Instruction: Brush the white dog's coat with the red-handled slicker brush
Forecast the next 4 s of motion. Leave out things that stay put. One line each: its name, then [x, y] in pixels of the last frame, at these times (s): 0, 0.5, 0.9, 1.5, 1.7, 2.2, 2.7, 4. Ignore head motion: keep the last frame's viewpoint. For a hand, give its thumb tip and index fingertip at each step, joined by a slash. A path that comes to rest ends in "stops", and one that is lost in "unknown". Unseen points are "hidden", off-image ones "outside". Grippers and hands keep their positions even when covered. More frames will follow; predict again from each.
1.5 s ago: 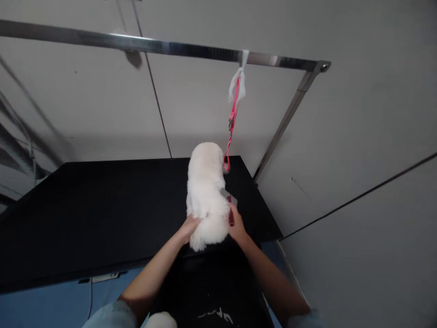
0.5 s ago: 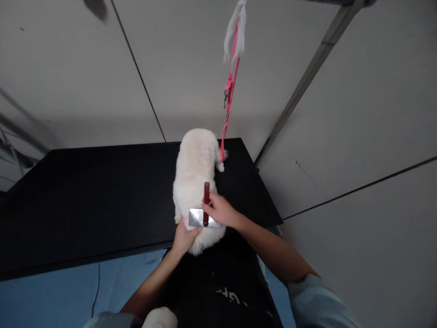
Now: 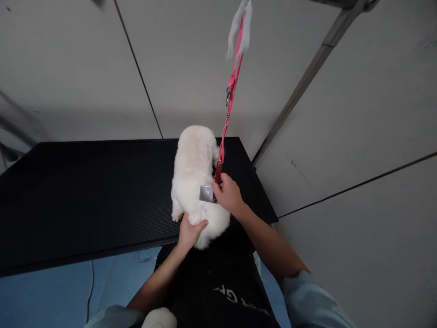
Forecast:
red-handled slicker brush: [214, 187] [213, 198] [235, 181] [223, 217] [235, 199] [233, 189] [226, 206] [219, 207]
left hand: [205, 221]/[197, 213] [209, 220]/[200, 212] [201, 216]/[199, 210] [199, 212]/[201, 211] [207, 218]/[203, 209] [215, 219]/[205, 205] stops
right hand: [211, 187]/[212, 186] [216, 188]/[218, 187] [231, 176]/[233, 176] [223, 208]/[220, 208] [231, 202]/[233, 198] [228, 195]/[231, 191] [227, 202]/[230, 199] [222, 204]/[223, 196]

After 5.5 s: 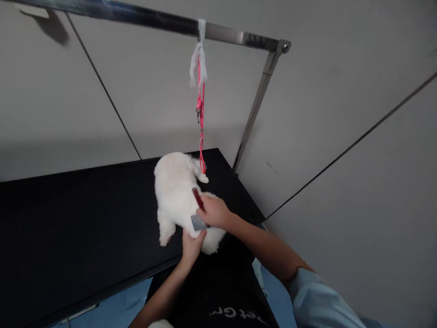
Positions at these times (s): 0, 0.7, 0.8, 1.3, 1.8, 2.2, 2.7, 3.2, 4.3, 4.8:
red-handled slicker brush: [201, 212] [214, 192] [212, 194] [213, 199] [205, 217] [212, 206] [205, 215] [222, 193] [221, 203] [207, 219]
left hand: [205, 228]/[199, 218] [206, 229]/[200, 219] [207, 231]/[203, 220] [206, 229]/[200, 219] [207, 230]/[202, 218] [207, 231]/[201, 221] [207, 232]/[202, 221] [209, 232]/[205, 225] [204, 228]/[201, 224] [204, 228]/[201, 226]
right hand: [201, 206]/[203, 203] [211, 195]/[213, 194] [209, 198]/[211, 195] [210, 199]/[212, 197] [206, 205]/[208, 203] [210, 204]/[212, 200] [208, 204]/[210, 201] [216, 197]/[219, 194] [219, 201]/[221, 199] [210, 207]/[213, 204]

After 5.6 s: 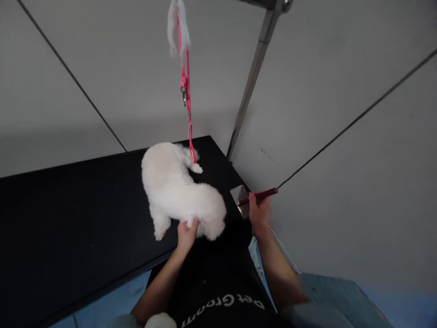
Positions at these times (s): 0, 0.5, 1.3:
red-handled slicker brush: [248, 200] [213, 208] [232, 208]
left hand: [198, 219]/[197, 218] [200, 219]/[199, 216] [196, 216]/[191, 225]
right hand: [243, 197]/[245, 196] [220, 200]/[222, 197] [232, 205]/[232, 204]

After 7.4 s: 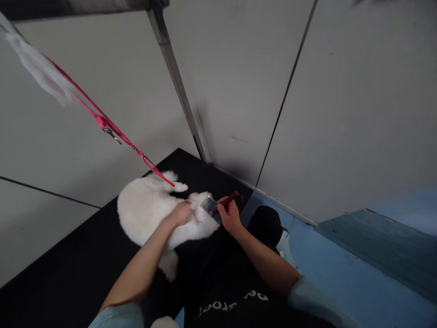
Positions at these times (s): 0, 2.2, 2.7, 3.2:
red-handled slicker brush: [218, 204] [222, 202] [218, 208] [211, 220]

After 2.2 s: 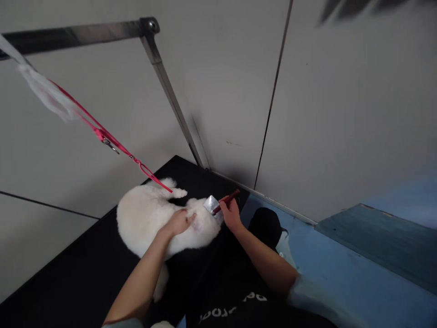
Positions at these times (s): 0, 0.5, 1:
red-handled slicker brush: [218, 204] [215, 211] [208, 223]

